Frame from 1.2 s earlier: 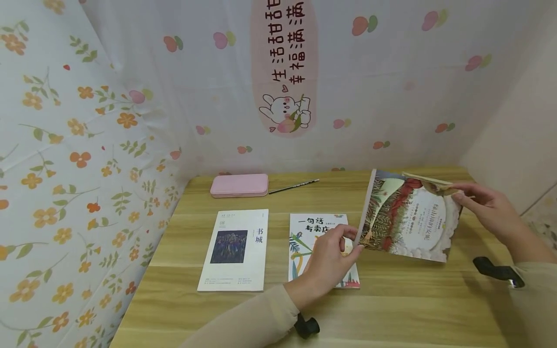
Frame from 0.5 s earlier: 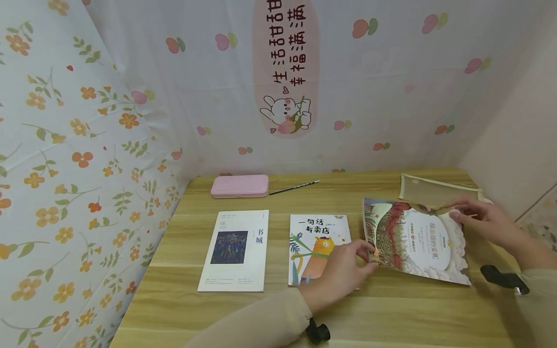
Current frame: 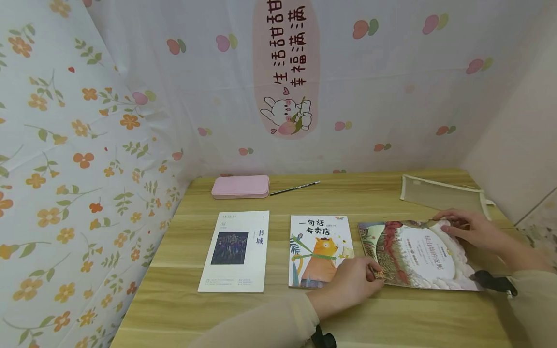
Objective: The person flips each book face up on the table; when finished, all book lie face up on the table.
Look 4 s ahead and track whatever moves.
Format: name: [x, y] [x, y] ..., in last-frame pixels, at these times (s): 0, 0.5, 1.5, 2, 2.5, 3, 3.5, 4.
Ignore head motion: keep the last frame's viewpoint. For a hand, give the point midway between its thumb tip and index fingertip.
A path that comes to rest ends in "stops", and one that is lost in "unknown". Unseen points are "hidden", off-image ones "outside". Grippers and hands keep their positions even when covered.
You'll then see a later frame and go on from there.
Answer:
left hand: [387, 278] [379, 284] [376, 237] [372, 241] [369, 249] [372, 263] [374, 278] [380, 287]
right hand: [444, 223] [437, 232] [467, 271] [468, 272] [468, 265] [465, 252] [453, 241] [438, 232]

